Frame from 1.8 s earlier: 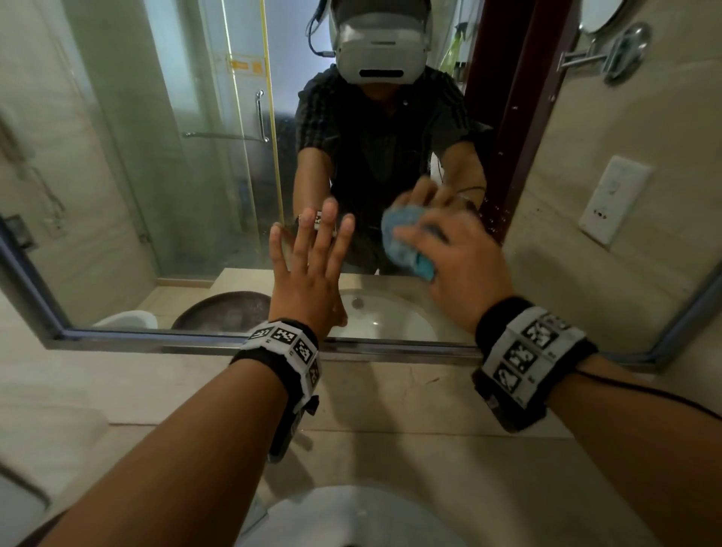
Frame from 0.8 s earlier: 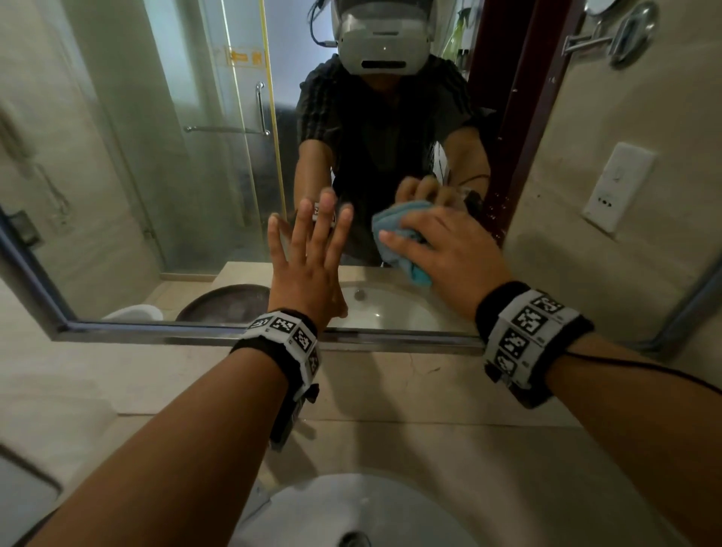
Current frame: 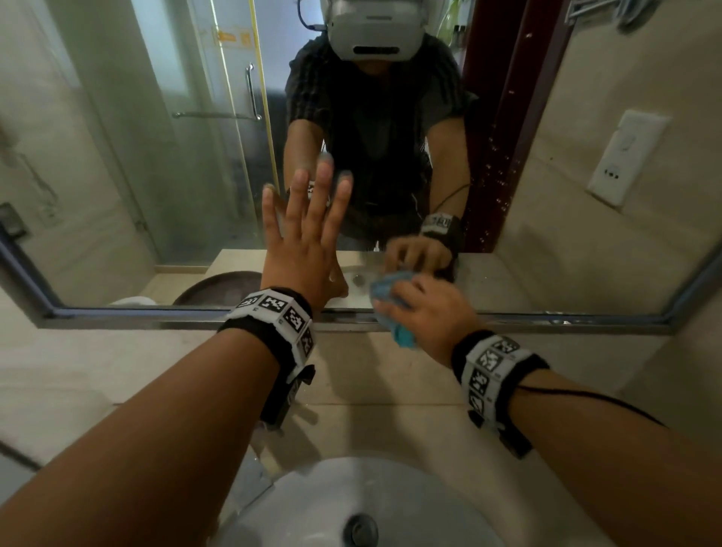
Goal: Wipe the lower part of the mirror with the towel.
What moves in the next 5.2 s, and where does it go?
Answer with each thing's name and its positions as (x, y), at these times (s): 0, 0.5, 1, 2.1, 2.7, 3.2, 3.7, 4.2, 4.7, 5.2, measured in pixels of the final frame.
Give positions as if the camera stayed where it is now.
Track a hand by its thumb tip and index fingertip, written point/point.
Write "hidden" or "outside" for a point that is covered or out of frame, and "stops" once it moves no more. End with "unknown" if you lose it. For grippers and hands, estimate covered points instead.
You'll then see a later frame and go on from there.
blue towel: (394, 306) (396, 259) (386, 299) (425, 312) (437, 265) (459, 271) (458, 245) (446, 255) (450, 241) (514, 116)
left hand: (355, 285)/(339, 179) (361, 301)/(359, 224) (369, 305)/(356, 227) (357, 309)/(357, 227) (356, 307)/(359, 228) (396, 306)/(404, 225) (416, 292)/(415, 203) (417, 291)/(417, 203) (419, 295)/(417, 204) (433, 261)/(438, 150)
right hand: (408, 335)/(383, 298) (397, 295)/(384, 261) (393, 333)/(370, 300) (440, 333)/(421, 307) (444, 280)/(431, 258) (472, 280)/(457, 258) (472, 257)/(457, 229) (455, 276)/(444, 245) (465, 262)/(452, 228) (528, 137)/(518, 86)

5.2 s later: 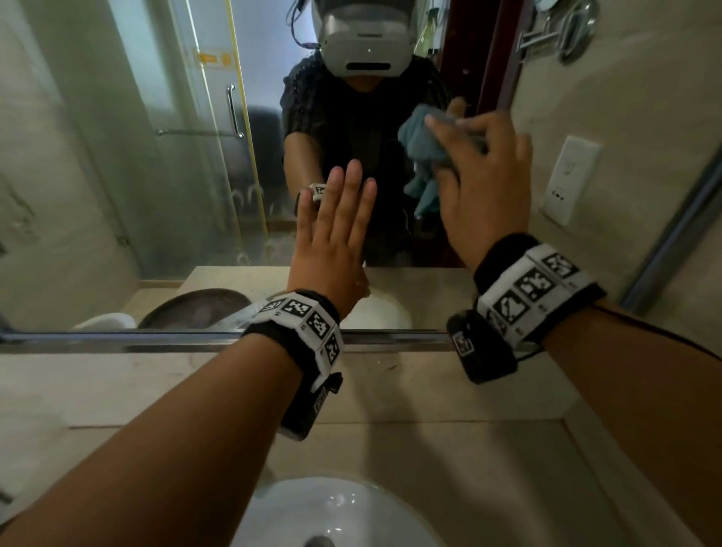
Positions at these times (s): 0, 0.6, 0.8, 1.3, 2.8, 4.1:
blue towel: (429, 151) (422, 194) (403, 287) (417, 330) (436, 342) (525, 334)
left hand: (372, 283)/(361, 182) (372, 293)/(359, 182) (383, 287)/(369, 195) (405, 327)/(388, 264) (424, 323)/(435, 273) (422, 332)/(434, 277)
right hand: (442, 170)/(430, 125) (434, 214)/(417, 175) (393, 304)/(392, 282) (419, 342)/(409, 332) (445, 365)/(435, 339) (527, 342)/(520, 337)

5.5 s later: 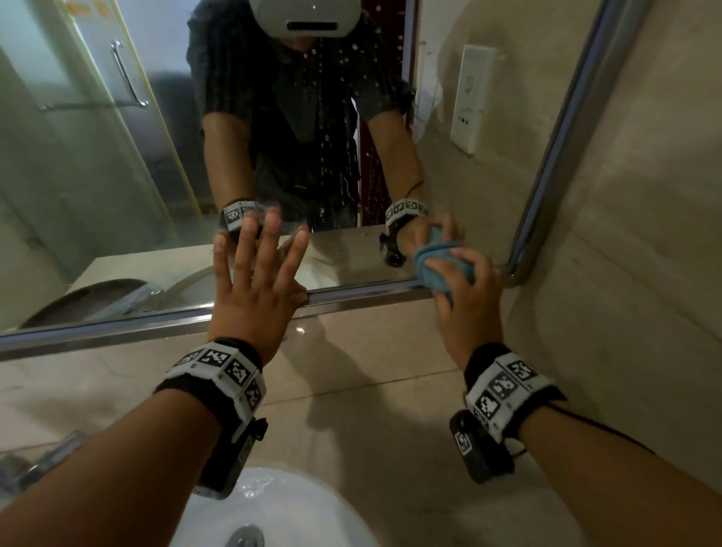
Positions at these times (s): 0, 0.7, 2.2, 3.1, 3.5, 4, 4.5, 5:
blue towel: (440, 266) (425, 241) (341, 272) (357, 262) (378, 217) (419, 232) (484, 249) (425, 213)
left hand: (305, 291)/(297, 228) (304, 292)/(296, 229) (234, 300)/(281, 248) (317, 277)/(300, 189) (326, 290)/(299, 190) stops
right hand: (441, 290)/(437, 261) (423, 247)/(435, 216) (366, 306)/(327, 269) (379, 290)/(350, 255) (385, 226)/(372, 196) (397, 251)/(413, 244) (496, 260)/(503, 234) (425, 211)/(423, 177)

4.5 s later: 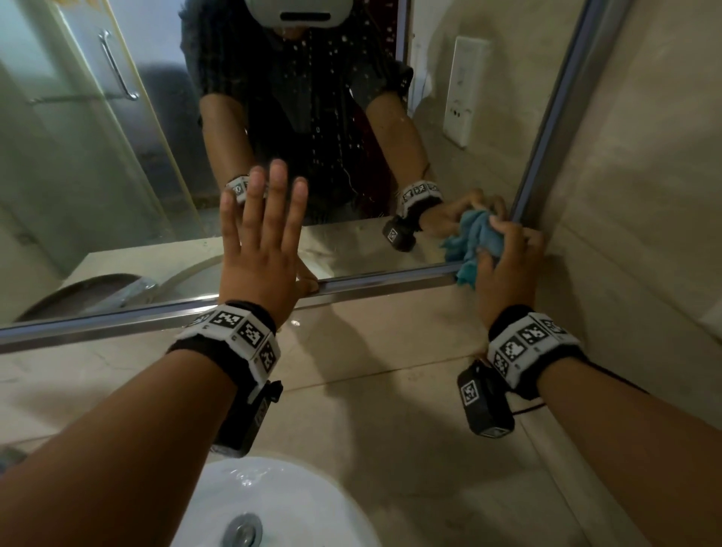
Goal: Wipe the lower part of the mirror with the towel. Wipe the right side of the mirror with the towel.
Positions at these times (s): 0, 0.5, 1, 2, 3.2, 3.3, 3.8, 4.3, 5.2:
blue towel: (475, 241) (416, 205) (339, 202) (321, 239) (353, 232) (385, 175) (418, 209) (433, 212) (430, 271)
left hand: (328, 283)/(296, 180) (324, 282)/(294, 182) (296, 257)/(272, 156) (273, 274)/(246, 181) (291, 276)/(249, 179) (303, 263)/(280, 167) (329, 263)/(290, 153) (332, 263)/(289, 151) (390, 263)/(363, 206)
right hand: (487, 252)/(494, 226) (416, 203)/(415, 169) (355, 218)/(326, 183) (336, 258)/(310, 224) (373, 250)/(355, 218) (398, 187)/(391, 149) (428, 212)/(422, 190) (450, 213)/(445, 192) (419, 256)/(446, 236)

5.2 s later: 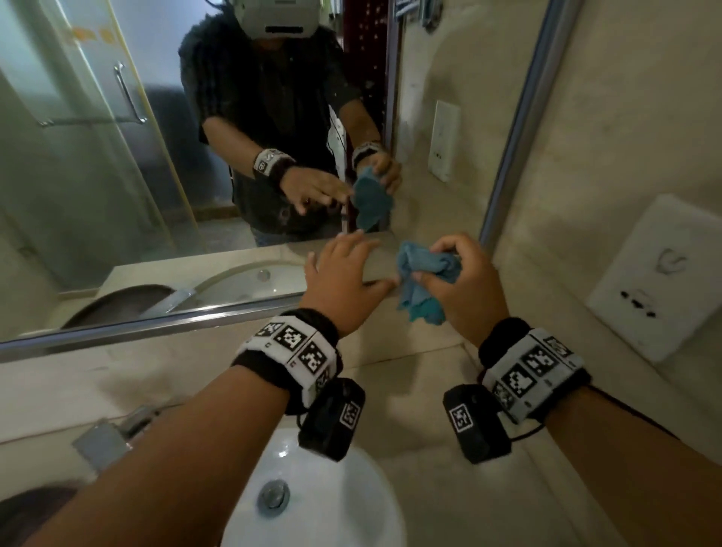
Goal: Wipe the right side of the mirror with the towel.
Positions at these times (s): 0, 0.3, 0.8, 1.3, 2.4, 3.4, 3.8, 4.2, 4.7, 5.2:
blue towel: (424, 279) (415, 303) (373, 327) (384, 310) (370, 176) (325, 125) (313, 98) (330, 121) (313, 150) (371, 171)
left hand: (400, 274)/(379, 236) (414, 323)/(407, 287) (338, 282)/(343, 296) (368, 272)/(364, 237) (364, 179)/(357, 173) (296, 227)/(258, 120) (296, 232)/(257, 123) (293, 231)/(259, 127) (289, 256)/(262, 155) (323, 252)/(306, 164)
right hand: (417, 269)/(434, 257) (417, 267)/(432, 276) (404, 310)/(396, 255) (405, 283)/(399, 253) (365, 182)/(371, 176) (326, 172)/(302, 133) (293, 153)/(287, 107) (320, 168)/(304, 128) (310, 187)/(288, 150) (371, 196)/(356, 169)

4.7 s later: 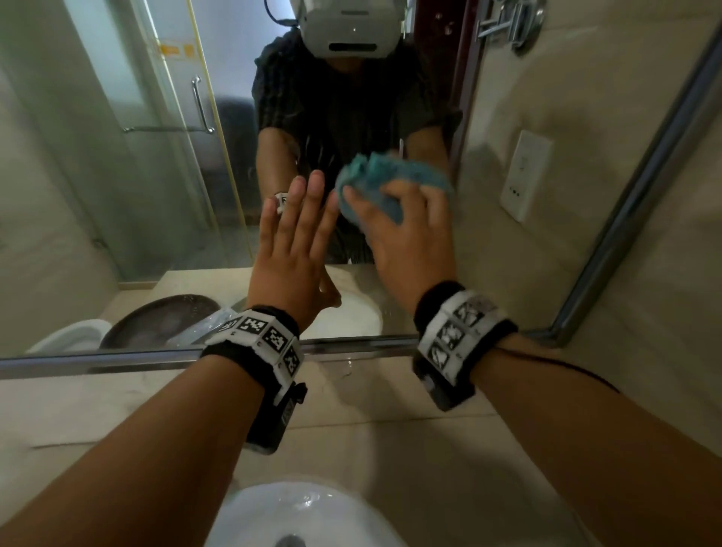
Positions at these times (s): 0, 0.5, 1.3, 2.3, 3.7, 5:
blue towel: (386, 189) (450, 216) (436, 311) (533, 240) (480, 174) (546, 152)
left hand: (341, 300)/(328, 192) (380, 300)/(375, 204) (388, 302)/(373, 203) (443, 284)/(439, 178) (414, 248)/(433, 114) (415, 250)/(432, 115)
right hand: (375, 230)/(357, 189) (445, 245)/(432, 213) (431, 340)/(409, 324) (522, 257)/(517, 225) (483, 206)/(472, 147) (539, 180)/(539, 120)

